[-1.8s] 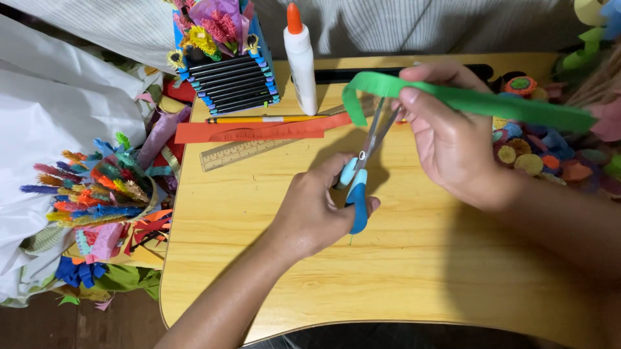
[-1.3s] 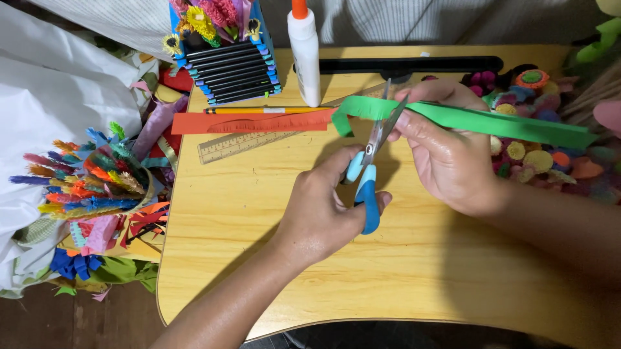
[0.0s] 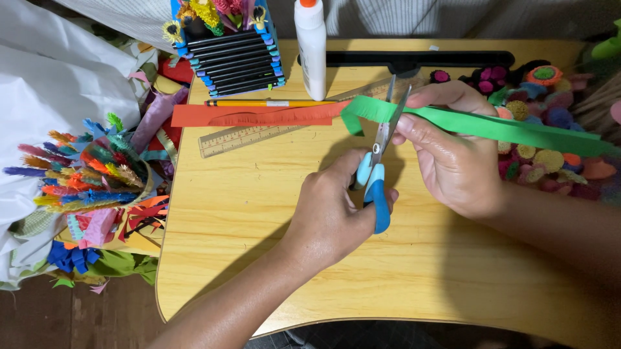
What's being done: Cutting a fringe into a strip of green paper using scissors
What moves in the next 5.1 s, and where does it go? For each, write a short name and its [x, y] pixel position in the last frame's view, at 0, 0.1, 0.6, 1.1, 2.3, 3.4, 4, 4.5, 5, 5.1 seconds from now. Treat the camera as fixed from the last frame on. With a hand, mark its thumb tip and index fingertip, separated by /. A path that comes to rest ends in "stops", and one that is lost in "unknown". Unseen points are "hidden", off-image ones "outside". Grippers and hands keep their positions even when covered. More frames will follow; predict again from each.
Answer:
left hand: [393, 195]/[383, 165] [393, 194]/[383, 169] [392, 195]/[382, 174] [393, 198]/[376, 183] [390, 198]/[372, 193] [388, 196]/[366, 197] [395, 200]/[372, 195] [396, 202]/[376, 192] [394, 203]/[374, 195] [392, 202]/[370, 198]

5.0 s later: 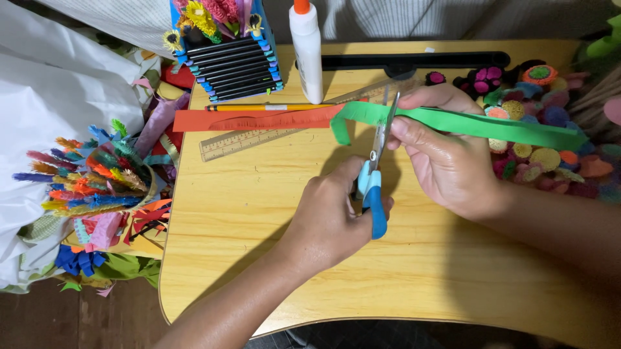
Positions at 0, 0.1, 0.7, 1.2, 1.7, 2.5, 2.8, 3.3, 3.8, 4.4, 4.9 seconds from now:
left hand: [388, 203]/[369, 195] [387, 202]/[365, 199] [379, 202]/[362, 201] [384, 201]/[370, 197] [389, 205]/[369, 194] [388, 203]/[373, 190] [379, 202]/[361, 200] [371, 206]/[366, 196] [377, 202]/[367, 193] [370, 204]/[360, 199] [384, 204]/[366, 198]

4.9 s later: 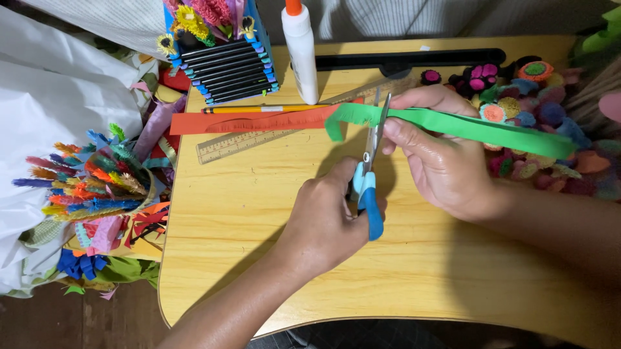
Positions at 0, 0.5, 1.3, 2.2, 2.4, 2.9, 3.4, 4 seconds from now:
left hand: [380, 204]/[362, 198] [382, 205]/[370, 190] [366, 206]/[356, 202] [368, 205]/[363, 195] [377, 205]/[365, 196] [372, 203]/[362, 199] [367, 202]/[360, 197] [376, 206]/[358, 200]

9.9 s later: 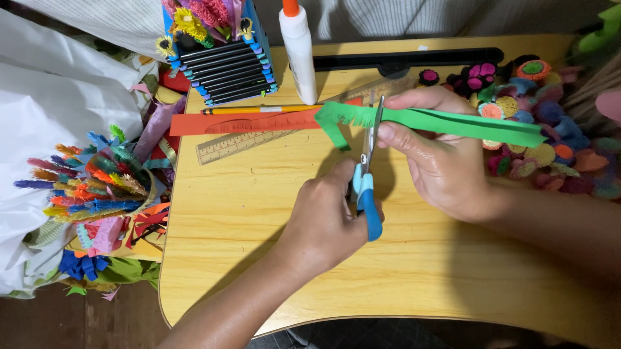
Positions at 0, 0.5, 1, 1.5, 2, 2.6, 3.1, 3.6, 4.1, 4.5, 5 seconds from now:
blue-handled scissors: [365, 160] [365, 162] [344, 166] [365, 218] [374, 230] [363, 240] stops
green paper strip: [410, 118] [409, 120] [410, 94] [389, 107] [378, 117] [371, 130] [371, 145] stops
left hand: [371, 207]/[354, 200] [376, 209]/[355, 203] [342, 216]/[327, 196] [320, 239]/[329, 216] [338, 255]/[342, 245] [324, 149]/[327, 147] [334, 157]/[330, 161] [331, 159]/[327, 162] [332, 159]/[326, 164] [329, 158]/[327, 163] [333, 159]/[333, 161]
right hand: [383, 131]/[394, 105] [382, 132]/[392, 107] [395, 103]/[405, 81] [376, 114]/[382, 102] [369, 121]/[376, 111] [364, 135]/[366, 122] [352, 154]/[352, 125] [352, 157]/[349, 126] [347, 164]/[344, 126] [347, 169]/[342, 126] [354, 157]/[343, 129]

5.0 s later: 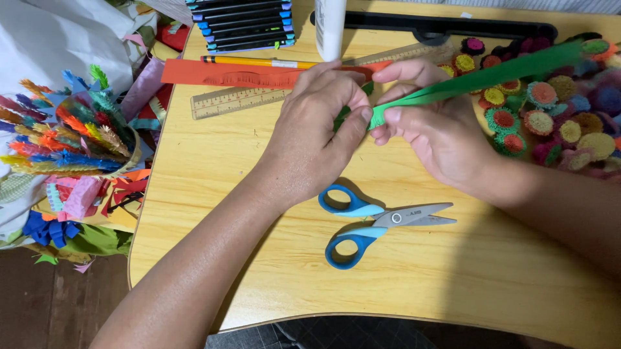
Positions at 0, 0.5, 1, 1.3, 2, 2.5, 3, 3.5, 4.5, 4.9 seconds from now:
green paper strip: [415, 98] [412, 98] [413, 97] [414, 107] [416, 109] [416, 109] [417, 110] [404, 118] [394, 113] [393, 123]
left hand: [363, 114]/[363, 117] [360, 114]/[362, 117] [364, 114]/[361, 116] [364, 116]/[363, 123] [364, 116]/[356, 110] [365, 133]/[359, 117] [367, 135]/[356, 107] [352, 111]/[347, 113] [392, 100]/[381, 100] [390, 109]/[386, 109]
right hand: [389, 115]/[377, 81] [389, 109]/[384, 90] [389, 106]/[384, 98] [377, 123]/[383, 104] [379, 118]/[386, 105] [380, 119]/[389, 106] [379, 118]/[388, 104] [358, 141]/[358, 125] [404, 103]/[407, 92] [413, 104]/[408, 97]

